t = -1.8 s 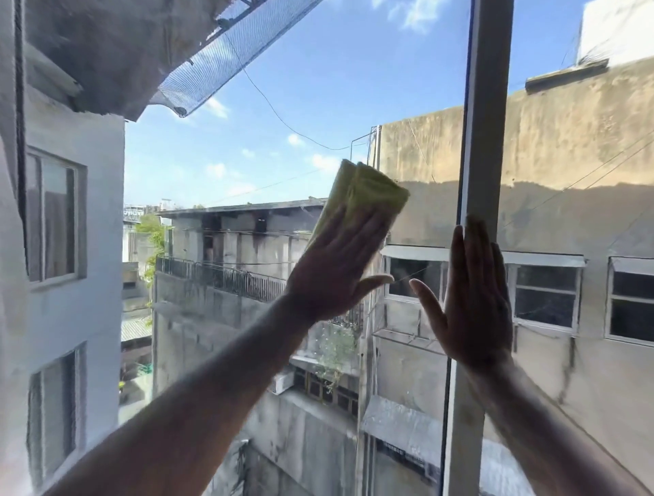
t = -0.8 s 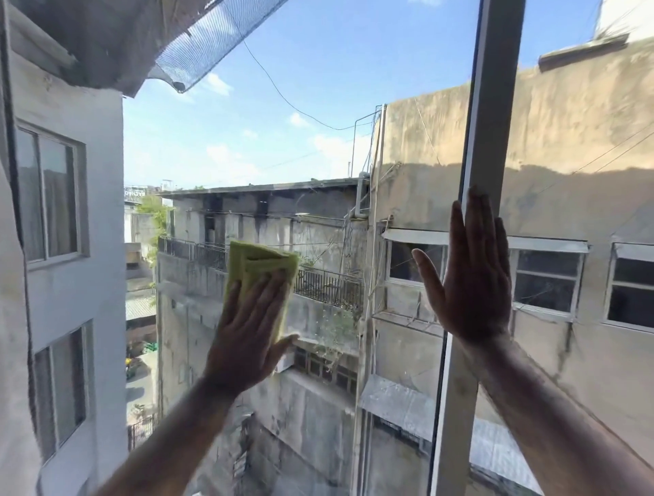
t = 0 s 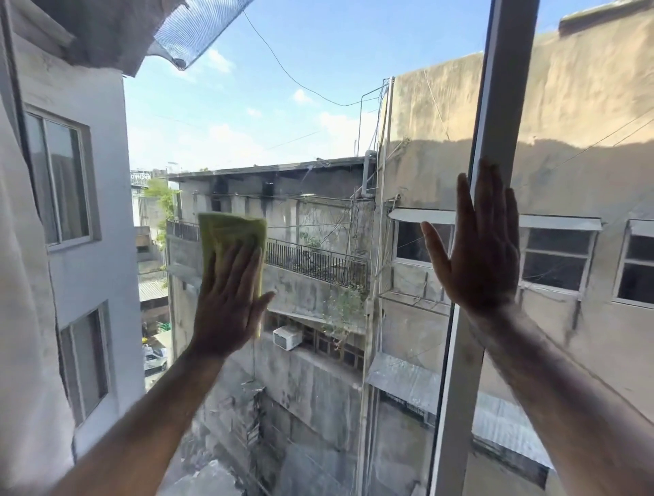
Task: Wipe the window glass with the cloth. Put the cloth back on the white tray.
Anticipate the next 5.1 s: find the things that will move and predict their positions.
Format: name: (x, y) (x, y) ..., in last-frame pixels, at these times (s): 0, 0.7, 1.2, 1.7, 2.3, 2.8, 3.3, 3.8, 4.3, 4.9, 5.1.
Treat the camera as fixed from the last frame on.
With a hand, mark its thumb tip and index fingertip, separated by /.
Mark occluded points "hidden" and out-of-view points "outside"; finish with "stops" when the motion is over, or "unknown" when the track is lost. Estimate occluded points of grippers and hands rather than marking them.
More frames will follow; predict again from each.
folded green cloth: (232, 258) (216, 242) (298, 262) (369, 229) (303, 185) (230, 163) (355, 243) (360, 251) (344, 213) outside outside
left hand: (269, 285)/(252, 246) (262, 260)/(233, 221) (312, 307)/(318, 267) (386, 287)/(394, 237) (337, 222)/(325, 177) (278, 183)/(250, 142) (351, 246)/(377, 215) (352, 216)/(344, 183) (313, 191)/(294, 183) outside outside
right hand: (432, 216)/(477, 170) (433, 216)/(468, 173) (432, 215)/(468, 172) (435, 216)/(478, 171) (435, 216)/(472, 172) (435, 216)/(471, 171) (436, 216)/(472, 171) (435, 217)/(469, 173) (378, 239)/(393, 242) outside outside

